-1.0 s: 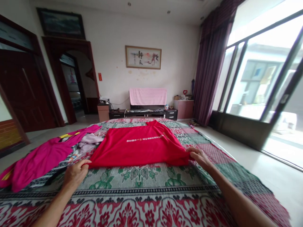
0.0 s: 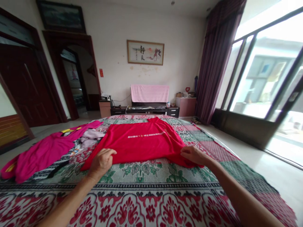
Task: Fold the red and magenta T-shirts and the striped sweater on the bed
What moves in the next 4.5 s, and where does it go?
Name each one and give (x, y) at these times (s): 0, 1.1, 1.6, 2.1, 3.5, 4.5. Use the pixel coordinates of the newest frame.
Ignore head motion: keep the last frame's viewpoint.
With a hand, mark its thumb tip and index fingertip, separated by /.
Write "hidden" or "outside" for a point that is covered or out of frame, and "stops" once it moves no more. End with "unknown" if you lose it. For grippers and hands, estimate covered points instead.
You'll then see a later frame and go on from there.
left hand: (109, 156)/(117, 154) (96, 139)/(101, 136) unknown
right hand: (182, 154)/(183, 158) (178, 150)/(180, 153) (161, 165)/(157, 156) (161, 165)/(157, 156) (160, 162)/(156, 155) (179, 137)/(180, 139)

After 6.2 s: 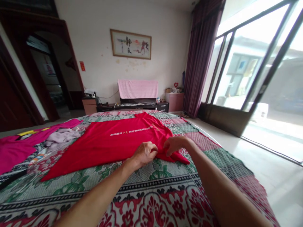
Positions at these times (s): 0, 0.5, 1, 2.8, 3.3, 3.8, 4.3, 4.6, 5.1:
left hand: (155, 152)/(158, 154) (163, 158)/(163, 153) (161, 157)/(163, 158) (162, 160)/(164, 161) (159, 152)/(159, 156) (163, 153)/(165, 154) (163, 155)/(163, 157) (161, 152)/(163, 155) (157, 146)/(159, 146)
right hand: (168, 156)/(167, 154) (168, 149)/(165, 150) (169, 147)/(168, 150) (176, 145)/(178, 148) (168, 155)/(168, 154) (171, 153)/(169, 154) (171, 151)/(171, 153) (173, 149)/(171, 151) (173, 142)/(168, 142)

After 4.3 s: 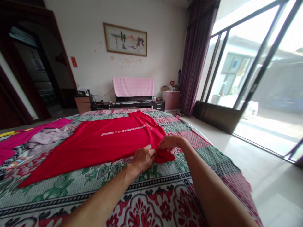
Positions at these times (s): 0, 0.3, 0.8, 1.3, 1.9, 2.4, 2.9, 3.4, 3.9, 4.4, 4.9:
left hand: (155, 154)/(155, 156) (152, 151)/(155, 154) (149, 145)/(151, 145) (147, 147)/(149, 144) (151, 166)/(157, 166) (143, 163)/(148, 166) (145, 164)/(142, 165) (141, 163)/(142, 163) (134, 162)/(138, 159) (53, 176)/(68, 166) (55, 170)/(62, 168)
right hand: (163, 150)/(163, 152) (165, 148)/(163, 149) (165, 141)/(160, 141) (166, 143)/(163, 144) (169, 150)/(171, 150) (172, 152)/(171, 152) (170, 152)/(171, 152) (158, 140)/(157, 140) (158, 140)/(157, 141) (165, 143)/(159, 142) (168, 143)/(162, 143)

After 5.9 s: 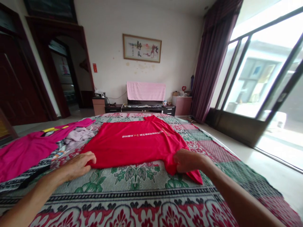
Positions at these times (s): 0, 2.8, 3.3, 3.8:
left hand: (87, 167)/(92, 167) (76, 150)/(77, 150) (82, 154)/(84, 150) (88, 155)/(91, 155)
right hand: (181, 168)/(179, 168) (192, 151)/(194, 153) (179, 143)/(173, 142) (171, 145)/(166, 145)

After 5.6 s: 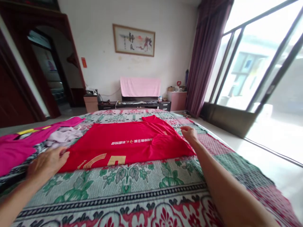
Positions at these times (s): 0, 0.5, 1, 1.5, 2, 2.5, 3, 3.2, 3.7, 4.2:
left hand: (68, 152)/(68, 150) (99, 155)/(102, 153) (100, 154)/(102, 153) (103, 152)/(106, 149) (154, 138)/(153, 133) (154, 139)/(153, 133) (152, 137)/(157, 135) (151, 137)/(154, 135) (157, 144)/(153, 139) (161, 146)/(153, 139)
right hand: (183, 131)/(181, 129) (169, 133)/(167, 130) (156, 135)/(159, 137) (162, 135)/(158, 132) (165, 136)/(159, 136) (176, 136)/(176, 137) (175, 132)/(174, 134) (175, 129)/(172, 131) (174, 131)/(175, 130) (172, 128)/(173, 130)

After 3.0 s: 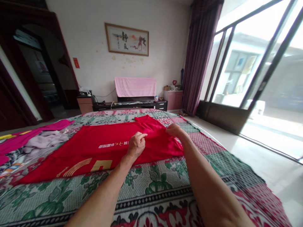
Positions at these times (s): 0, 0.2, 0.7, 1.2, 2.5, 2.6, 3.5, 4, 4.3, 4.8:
red T-shirt: (120, 144) (120, 144) (120, 145) (121, 144) (120, 144) (120, 144) (120, 144) (119, 145) (118, 144) (114, 145)
left hand: (142, 138)/(148, 135) (141, 138)/(144, 136) (148, 145)/(145, 140) (152, 147)/(144, 140) (152, 147)/(144, 140) (152, 147)/(144, 140) (152, 147)/(143, 139) (143, 149)/(139, 141) (78, 163)/(83, 161) (42, 182)/(59, 171)
right hand: (167, 132)/(166, 133) (167, 129)/(165, 131) (167, 131)/(168, 129) (165, 127)/(166, 130) (159, 129)/(161, 131) (158, 130)/(158, 130) (154, 136)/(150, 134) (152, 137)/(149, 136) (154, 135)/(150, 133) (163, 158)/(157, 157)

